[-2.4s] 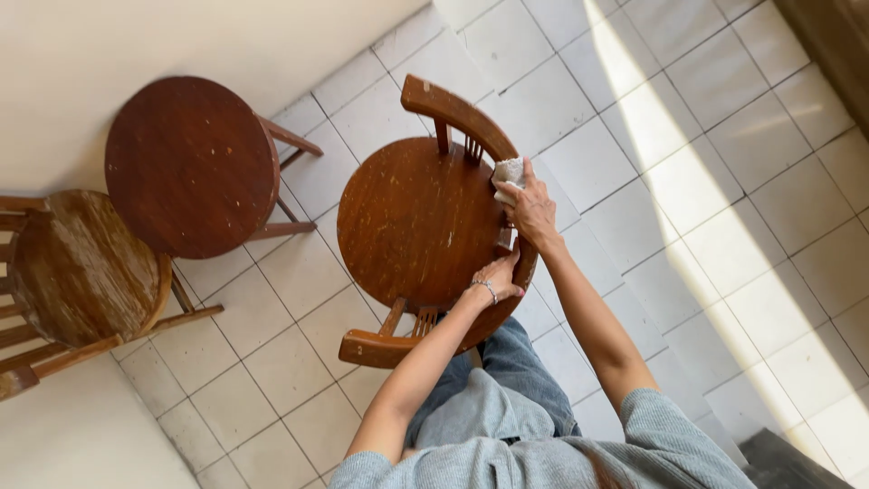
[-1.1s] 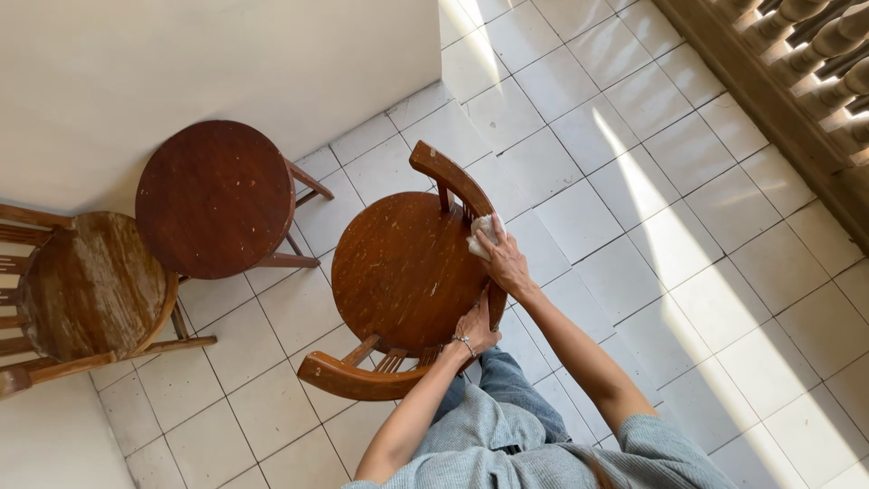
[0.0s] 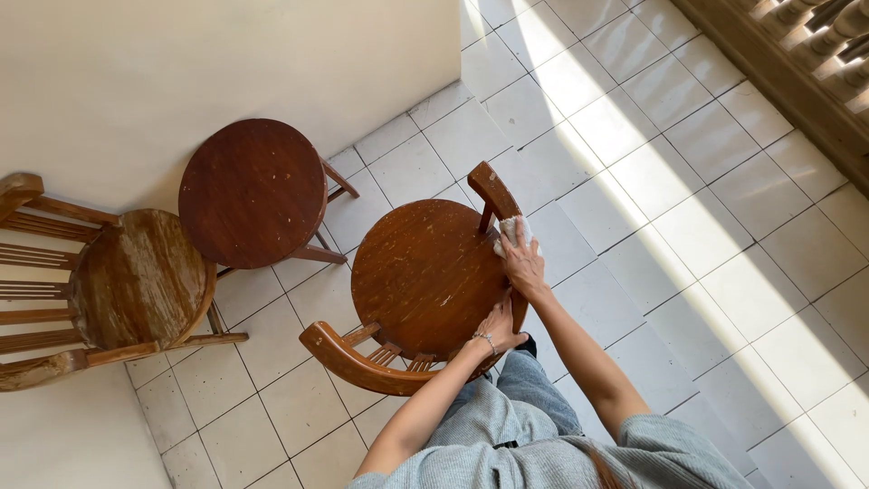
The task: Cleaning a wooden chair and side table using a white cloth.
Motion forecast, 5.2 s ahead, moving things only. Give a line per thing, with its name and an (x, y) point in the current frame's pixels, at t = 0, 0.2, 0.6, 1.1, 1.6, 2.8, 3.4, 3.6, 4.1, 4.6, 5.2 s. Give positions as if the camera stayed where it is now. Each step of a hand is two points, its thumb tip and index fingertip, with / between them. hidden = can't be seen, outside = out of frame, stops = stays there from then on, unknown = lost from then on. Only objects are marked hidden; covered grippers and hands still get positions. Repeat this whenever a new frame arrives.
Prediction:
white cloth: (513, 235) (502, 228) (500, 219) (480, 227) (481, 212) (471, 203) (475, 209) (470, 209) (465, 210) (469, 208) (472, 217)
reddish-brown wooden chair with curved backrest: (430, 283) (427, 279) (426, 266) (415, 285) (415, 268) (415, 268) (415, 262) (416, 265) (411, 272) stops
left hand: (523, 344)/(507, 290) (532, 305)/(503, 264) (523, 294)/(497, 258) (496, 348)/(481, 307) (513, 279)/(482, 253) (511, 278)/(483, 257) (509, 272)/(482, 252) (510, 274)/(483, 253) (508, 274)/(479, 255) stops
right hand: (507, 259)/(500, 234) (501, 257)/(496, 227) (498, 248)/(493, 218) (481, 254)/(477, 227) (474, 236)/(472, 210) (461, 225)/(461, 208) (460, 190)/(464, 190) (460, 186)/(467, 191) (462, 201)/(462, 191) (480, 197)/(482, 185) (483, 213)/(489, 208)

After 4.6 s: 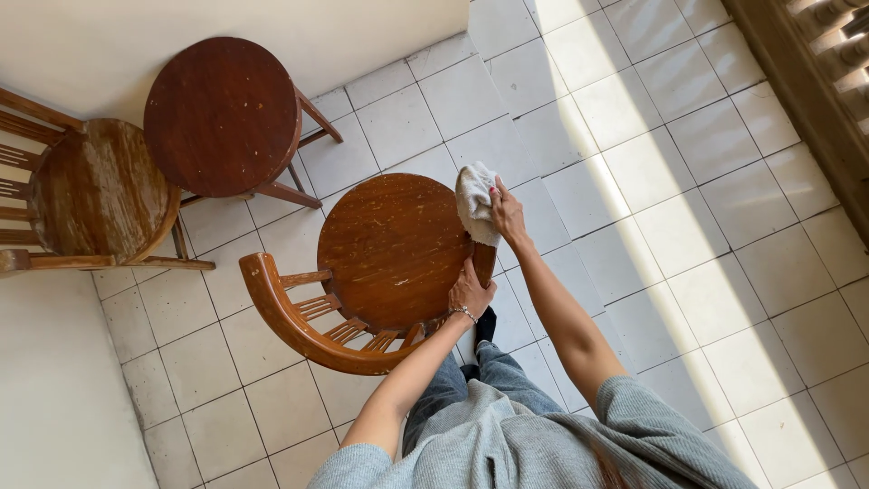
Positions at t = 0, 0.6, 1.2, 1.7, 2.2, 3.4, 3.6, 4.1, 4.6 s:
white cloth: (475, 200) (478, 207) (483, 223) (477, 188) (468, 193) (481, 228) (486, 222) (496, 260) (494, 260)
reddish-brown wooden chair with curved backrest: (395, 254) (397, 248) (409, 235) (412, 240) (401, 248) (376, 293) (383, 306) (381, 316) (381, 316)
left hand: (493, 281)/(469, 253) (493, 275)/(470, 250) (492, 277)/(471, 252) (490, 285)/(468, 257) (490, 288)/(471, 259) (501, 286)/(469, 252) (503, 289)/(474, 253) (487, 279)/(490, 252) (506, 281)/(481, 245)
right hand: (489, 191)/(495, 177) (491, 206)/(500, 201) (490, 232)/(508, 219) (469, 208)/(504, 187) (462, 211)/(498, 179) (473, 254)/(491, 214) (480, 254)/(498, 212) (485, 284)/(506, 236) (502, 298)/(503, 246)

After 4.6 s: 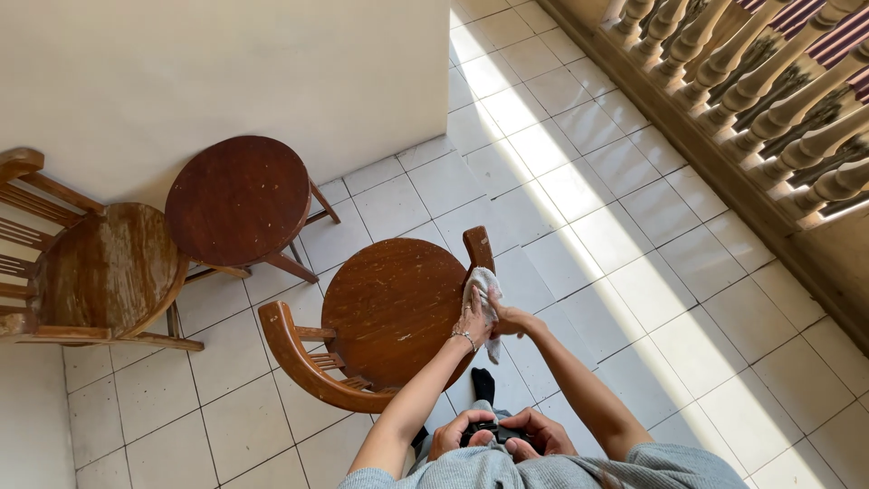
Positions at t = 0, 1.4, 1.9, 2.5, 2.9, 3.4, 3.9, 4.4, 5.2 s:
white cloth: (483, 296) (477, 273) (484, 275) (492, 284) (490, 284) (488, 297) (485, 294) (476, 270) (477, 280)
left hand: (495, 315)/(472, 282) (490, 319)/(475, 295) (505, 312)/(480, 279) (505, 334)/(480, 287) (496, 340)/(479, 294) (494, 342)/(475, 306) (496, 339)/(475, 304) (498, 328)/(470, 296) (489, 338)/(472, 327)
right hand: (492, 330)/(491, 284) (474, 288)/(478, 265) (479, 297)/(486, 276) (491, 307)/(487, 285) (489, 313)/(490, 286) (482, 315)/(480, 298) (484, 316)/(481, 291) (474, 293)/(483, 266) (473, 315)/(482, 273)

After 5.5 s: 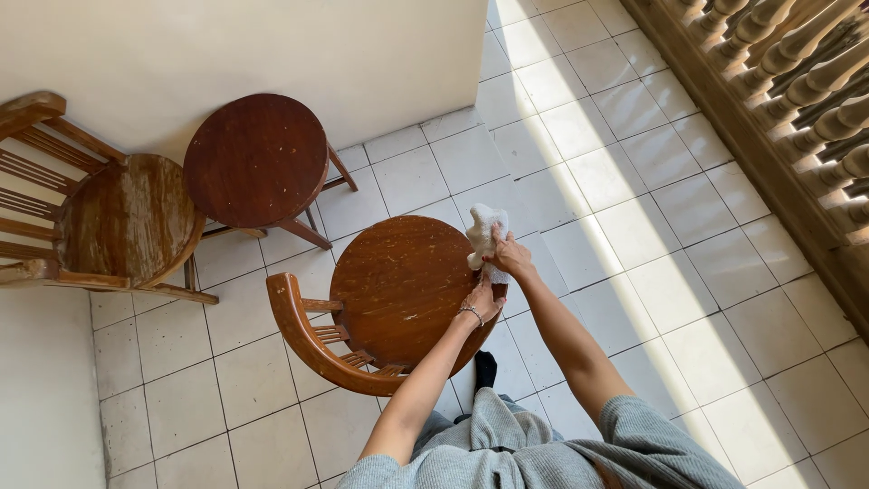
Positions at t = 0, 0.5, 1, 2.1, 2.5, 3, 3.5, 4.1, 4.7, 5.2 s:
white cloth: (487, 236) (492, 230) (490, 233) (509, 240) (506, 253) (516, 255) (517, 275) (512, 293) (509, 289) (502, 283)
reddish-brown wooden chair with curved backrest: (406, 293) (411, 290) (411, 295) (425, 280) (422, 281) (428, 268) (424, 263) (434, 257) (430, 252) (428, 250)
left hand: (504, 300)/(484, 269) (505, 304)/(487, 288) (509, 314)/(492, 301) (505, 333)/(493, 311) (504, 328)/(493, 309) (492, 329)/(493, 309) (503, 338)/(485, 289) (499, 328)/(506, 321) (497, 332)/(491, 306) (484, 333)/(473, 285)
right hand: (483, 259)/(495, 221) (484, 251)/(499, 219) (487, 250)/(501, 215) (504, 257)/(519, 216) (502, 268)/(519, 230) (508, 271)/(534, 238) (512, 330)/(486, 288) (528, 338)/(514, 307) (496, 316)/(480, 293) (504, 302)/(487, 285)

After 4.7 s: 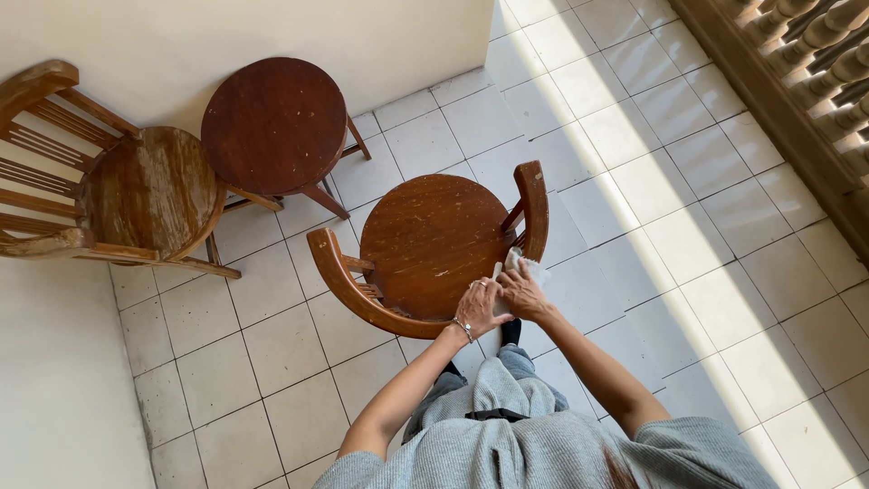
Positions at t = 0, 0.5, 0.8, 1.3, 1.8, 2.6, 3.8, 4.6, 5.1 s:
white cloth: (519, 277) (510, 273) (507, 284) (510, 297) (510, 276) (492, 302) (404, 297) (388, 285) (389, 287)
left hand: (512, 322)/(502, 296) (498, 324)/(482, 277) (497, 330)/(483, 277) (501, 346)/(494, 282) (493, 324)/(490, 275) (476, 330)/(468, 300) (439, 326)/(435, 299) (419, 318)/(423, 297) (434, 324)/(428, 297)
right hand: (508, 306)/(490, 285) (515, 291)/(495, 276) (517, 313)/(493, 287) (506, 330)/(488, 302) (504, 316)/(485, 286) (499, 324)/(484, 298) (475, 327)/(463, 295) (469, 327)/(462, 306) (450, 324)/(445, 303)

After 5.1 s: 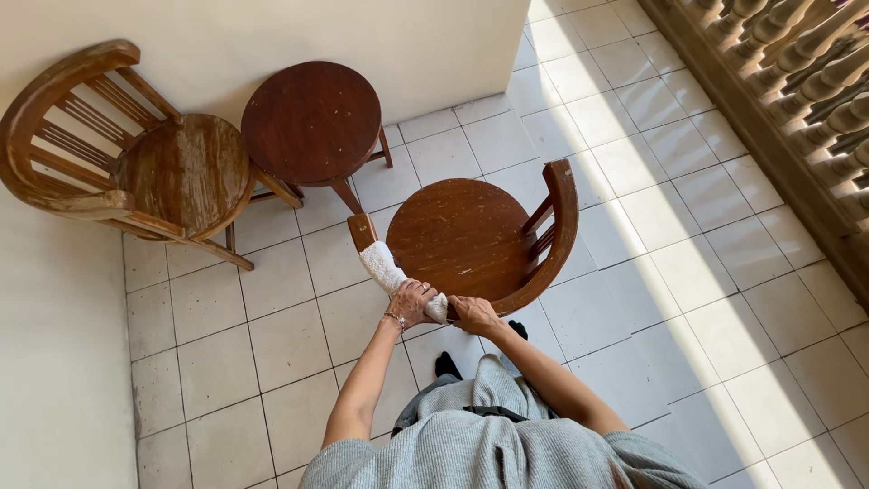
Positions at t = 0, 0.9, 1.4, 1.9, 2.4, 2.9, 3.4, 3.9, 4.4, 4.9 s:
white cloth: (396, 278) (395, 283) (383, 280) (378, 286) (407, 322) (417, 310) (415, 308) (423, 298) (425, 294) (411, 304)
reddish-brown wooden chair with curved backrest: (459, 249) (460, 255) (460, 254) (447, 255) (443, 263) (434, 254) (436, 253) (443, 245) (444, 243) (443, 253)
left hand: (437, 319)/(434, 292) (443, 332)/(436, 300) (430, 336)/(427, 302) (408, 326)/(414, 299) (442, 333)/(441, 318) (419, 326)/(419, 299) (401, 312)/(408, 292) (410, 297)/(422, 282) (412, 290)/(425, 279) (397, 296)/(410, 286)
right hand: (453, 321)/(450, 300) (454, 329)/(449, 301) (449, 329)/(447, 309) (453, 336)/(444, 303) (424, 345)/(414, 299) (429, 334)/(424, 297) (435, 329)/(430, 298) (432, 319)/(435, 289) (437, 316)/(441, 289) (422, 327)/(420, 292)

